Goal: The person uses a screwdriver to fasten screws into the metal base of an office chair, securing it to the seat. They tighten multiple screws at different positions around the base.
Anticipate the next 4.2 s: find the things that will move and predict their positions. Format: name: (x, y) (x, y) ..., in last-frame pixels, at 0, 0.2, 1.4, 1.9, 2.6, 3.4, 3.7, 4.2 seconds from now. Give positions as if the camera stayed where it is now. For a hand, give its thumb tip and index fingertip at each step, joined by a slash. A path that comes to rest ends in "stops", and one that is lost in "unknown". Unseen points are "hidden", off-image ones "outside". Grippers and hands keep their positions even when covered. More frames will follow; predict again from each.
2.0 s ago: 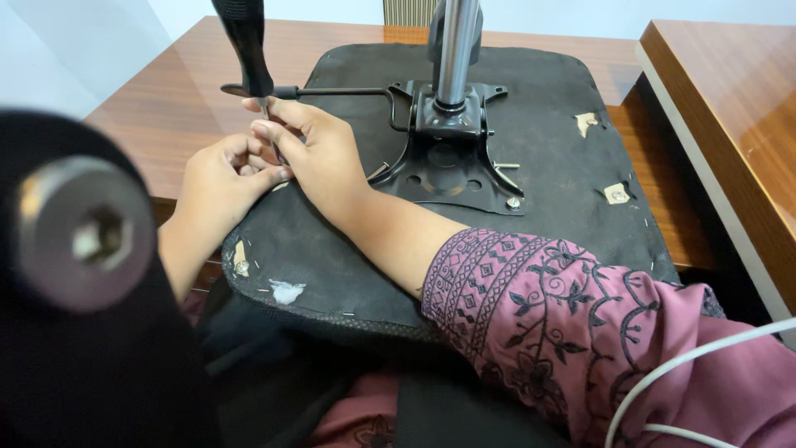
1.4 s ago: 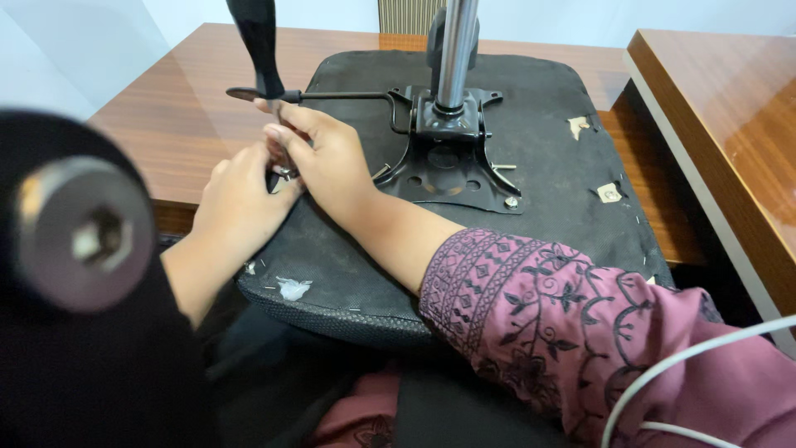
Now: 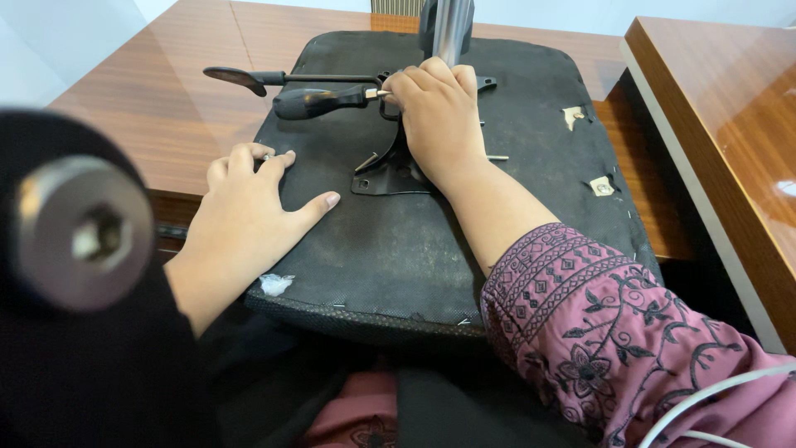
black-handled flathead screwdriver: (352, 97) (352, 97) (255, 62) (271, 59) (294, 62) (266, 51) (257, 58) (278, 56)
left hand: (332, 204)/(282, 157) (332, 206)/(282, 158) (275, 167)/(265, 159) (263, 157)/(263, 145) (269, 160)/(271, 153) (272, 165)/(269, 153) (275, 163)/(270, 157) (272, 162)/(257, 150)
right hand: (400, 96)/(389, 91) (401, 95)/(390, 90) (297, 115)/(275, 98) (272, 115)/(257, 91) (277, 114)/(268, 90) (265, 110)/(254, 91) (260, 114)/(247, 96) (269, 110)/(259, 88)

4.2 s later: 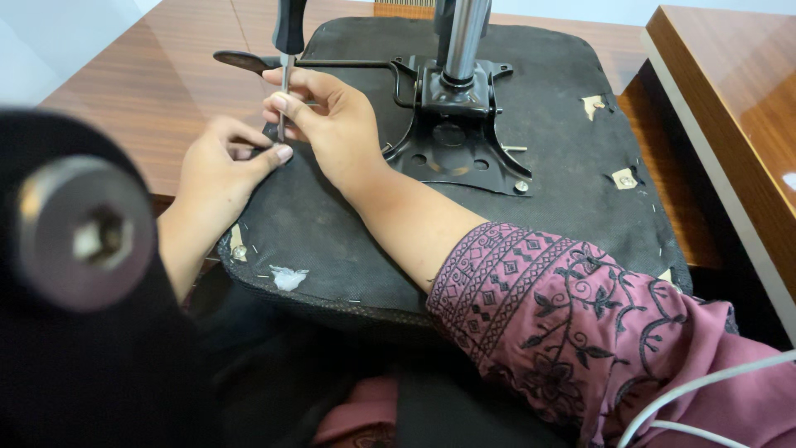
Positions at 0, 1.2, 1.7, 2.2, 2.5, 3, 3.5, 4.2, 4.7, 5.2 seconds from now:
black-handled flathead screwdriver: (290, 42) (298, 40) (303, 41) (302, 40) (307, 42) (270, 39) (204, 70) (238, 51) (247, 48) (267, 41)
left hand: (283, 154)/(268, 140) (255, 120)/(259, 111) (280, 150)/(282, 136) (288, 158)/(280, 136) (283, 153)/(271, 134) (279, 152)/(277, 128) (274, 151)/(266, 126) (284, 146)/(279, 121) (277, 151)/(279, 129) (254, 117)/(262, 117)
right hand: (280, 99)/(270, 76) (287, 100)/(277, 74) (290, 99)/(282, 76) (290, 100)/(282, 74) (287, 98)/(280, 74) (269, 105)/(257, 71) (255, 127)/(238, 110) (262, 115)/(248, 95) (268, 112)/(252, 91) (276, 107)/(266, 87)

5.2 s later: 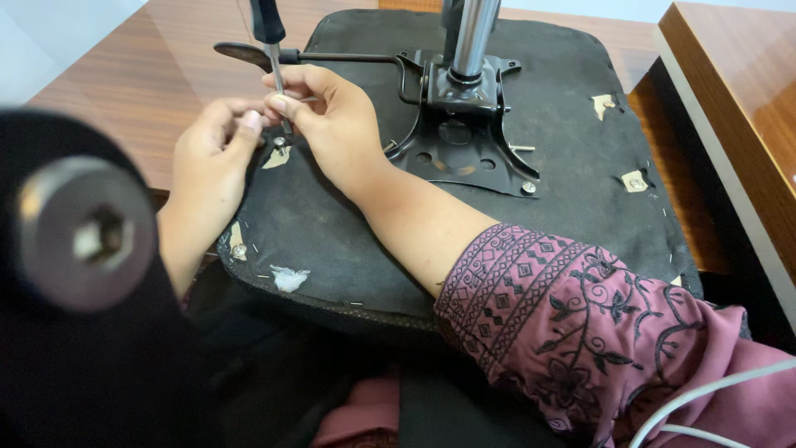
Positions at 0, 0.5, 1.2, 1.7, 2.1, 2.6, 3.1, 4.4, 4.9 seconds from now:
black-handled flathead screwdriver: (269, 32) (271, 31) (235, 49) (197, 103) (228, 115) (231, 117) (230, 116) (235, 119) (236, 121)
left hand: (255, 111)/(264, 111) (279, 151)/(278, 122) (248, 108)/(232, 73) (228, 109)/(225, 110) (252, 119)/(245, 130) (255, 117)/(248, 134) (255, 119)/(249, 134) (260, 119)/(253, 135) (261, 122)/(253, 140)
right hand: (278, 101)/(268, 79) (278, 102)/(270, 79) (266, 123)/(259, 105) (264, 136)/(270, 133) (275, 140)/(264, 133) (269, 149)/(272, 120) (270, 147)/(276, 117) (279, 143)/(264, 114) (276, 155)/(276, 117)

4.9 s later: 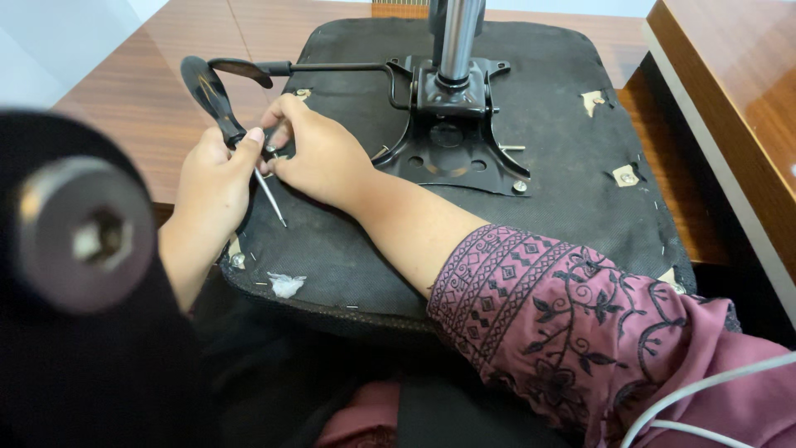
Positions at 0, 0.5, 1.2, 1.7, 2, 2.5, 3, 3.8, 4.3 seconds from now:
right hand: (272, 164)/(271, 127) (278, 165)/(273, 120) (272, 163)/(287, 152) (268, 156)/(276, 150) (270, 160)/(288, 154) (272, 157)/(276, 144) (266, 160)/(265, 146) (264, 147)/(257, 141) (271, 147)/(257, 139)

